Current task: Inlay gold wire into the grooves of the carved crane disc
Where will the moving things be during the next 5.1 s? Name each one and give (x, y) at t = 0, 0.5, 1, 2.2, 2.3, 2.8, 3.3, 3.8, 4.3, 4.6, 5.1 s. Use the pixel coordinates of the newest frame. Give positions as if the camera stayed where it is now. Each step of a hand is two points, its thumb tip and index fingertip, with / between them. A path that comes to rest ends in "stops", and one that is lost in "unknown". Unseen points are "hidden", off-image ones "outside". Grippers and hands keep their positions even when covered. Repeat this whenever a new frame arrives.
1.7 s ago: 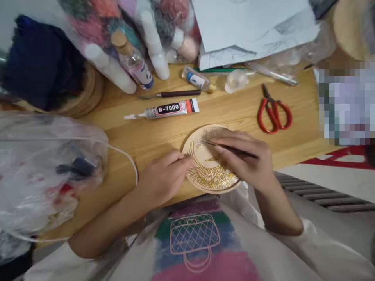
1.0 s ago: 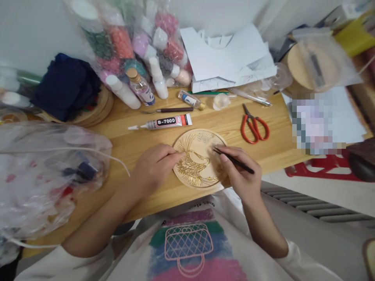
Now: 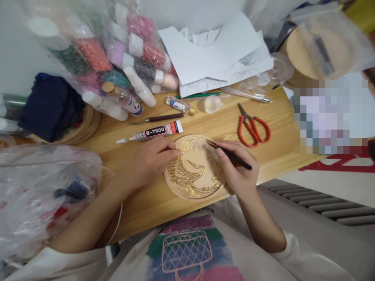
black tweezers: (230, 155) (230, 155) (230, 155) (230, 154) (230, 154) (230, 154) (230, 154) (219, 153) (215, 152) (214, 152) (213, 154)
right hand: (217, 151)/(214, 145) (217, 151)/(215, 145) (218, 150)/(215, 144) (218, 150)/(215, 144) (217, 150)/(215, 144) (217, 150)/(215, 144) (217, 150)/(215, 143) (207, 154)/(200, 147) (203, 152)/(197, 148) (203, 152)/(196, 149) (203, 152)/(196, 152)

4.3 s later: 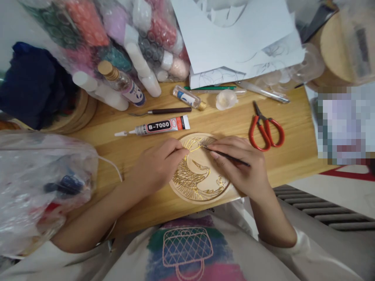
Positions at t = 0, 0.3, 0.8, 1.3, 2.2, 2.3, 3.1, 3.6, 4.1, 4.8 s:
black tweezers: (226, 155) (225, 156) (224, 158) (222, 161) (219, 163) (220, 163) (235, 161) (234, 166) (229, 164) (225, 164)
carved wooden crane disc: (200, 167) (200, 167) (200, 167) (200, 167) (200, 167) (199, 167) (194, 172) stops
thin gold wire strand: (193, 151) (193, 150) (192, 150) (190, 155) hidden hidden hidden (187, 158) stops
left hand: (180, 154)/(185, 154) (179, 155)/(185, 154) (178, 154)/(184, 156) (176, 159)/(181, 167) (182, 162)/(186, 162) (182, 160)/(185, 161) (180, 158)/(184, 161) (177, 159)/(181, 163) (175, 160)/(181, 165) (174, 160)/(181, 166)
right hand: (212, 154)/(206, 149) (212, 154)/(205, 150) (211, 154)/(204, 153) (210, 155)/(204, 153) (208, 156)/(204, 153) (209, 157)/(204, 153) (220, 157)/(217, 152) (220, 161)/(216, 155) (214, 161)/(207, 158) (211, 163)/(202, 159)

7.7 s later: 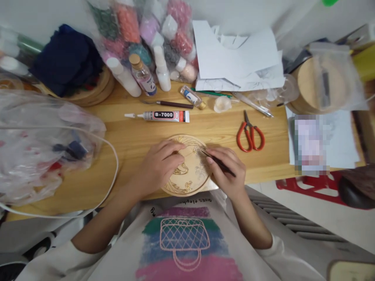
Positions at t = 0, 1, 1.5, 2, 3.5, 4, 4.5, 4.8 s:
black tweezers: (218, 162) (217, 163) (215, 165) (207, 158) (218, 168) stops
thin gold wire strand: hidden hidden hidden (157, 194) (192, 160) stops
left hand: (178, 159)/(183, 164) (180, 162)/(184, 166) (183, 167)/(187, 169) (218, 186)/(218, 185) (183, 167)/(188, 167) stops

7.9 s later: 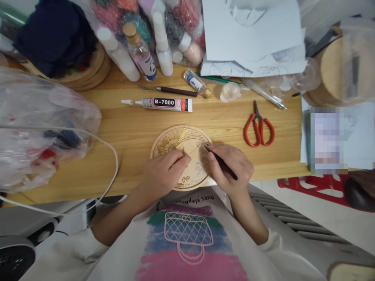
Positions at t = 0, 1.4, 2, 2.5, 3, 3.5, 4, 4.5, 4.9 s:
black tweezers: (221, 162) (229, 154) (230, 141) (230, 141) (232, 151) (220, 158) (219, 158) stops
left hand: (184, 160)/(189, 161) (182, 151)/(184, 156) (179, 151)/(182, 156) (180, 151)/(183, 156) stops
right hand: (211, 156)/(206, 151) (217, 146)/(213, 141) (224, 135)/(219, 127) (224, 135)/(220, 127) (222, 143)/(225, 135) (206, 152)/(204, 147) stops

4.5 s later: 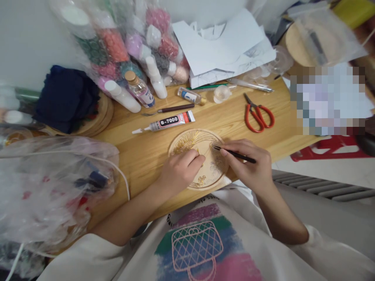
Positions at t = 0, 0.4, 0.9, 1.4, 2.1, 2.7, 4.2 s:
black tweezers: (235, 154) (234, 154) (230, 156) (228, 156) (227, 157) hidden hidden
left hand: (201, 159)/(202, 162) (201, 159)/(203, 161) (201, 159)/(202, 161) (198, 158)/(198, 161) (188, 150)/(191, 153) unknown

